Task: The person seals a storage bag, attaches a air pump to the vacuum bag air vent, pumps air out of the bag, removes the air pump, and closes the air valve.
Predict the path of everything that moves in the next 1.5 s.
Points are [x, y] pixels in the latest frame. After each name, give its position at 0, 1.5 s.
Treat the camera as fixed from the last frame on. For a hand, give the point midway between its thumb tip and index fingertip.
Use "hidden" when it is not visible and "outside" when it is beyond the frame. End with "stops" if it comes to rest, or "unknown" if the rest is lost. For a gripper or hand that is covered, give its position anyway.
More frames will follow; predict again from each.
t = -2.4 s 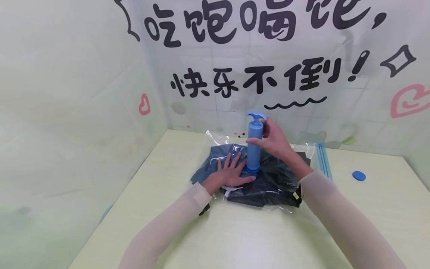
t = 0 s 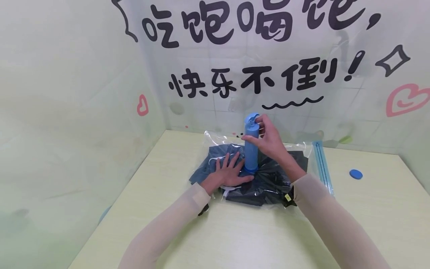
right hand: [243, 130] [252, 116]

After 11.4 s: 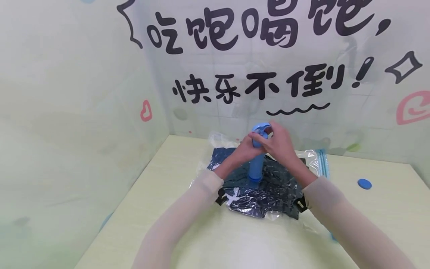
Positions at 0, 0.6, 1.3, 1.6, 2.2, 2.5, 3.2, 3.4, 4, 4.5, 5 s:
left hand: [263, 140] [251, 169] [251, 169] unknown

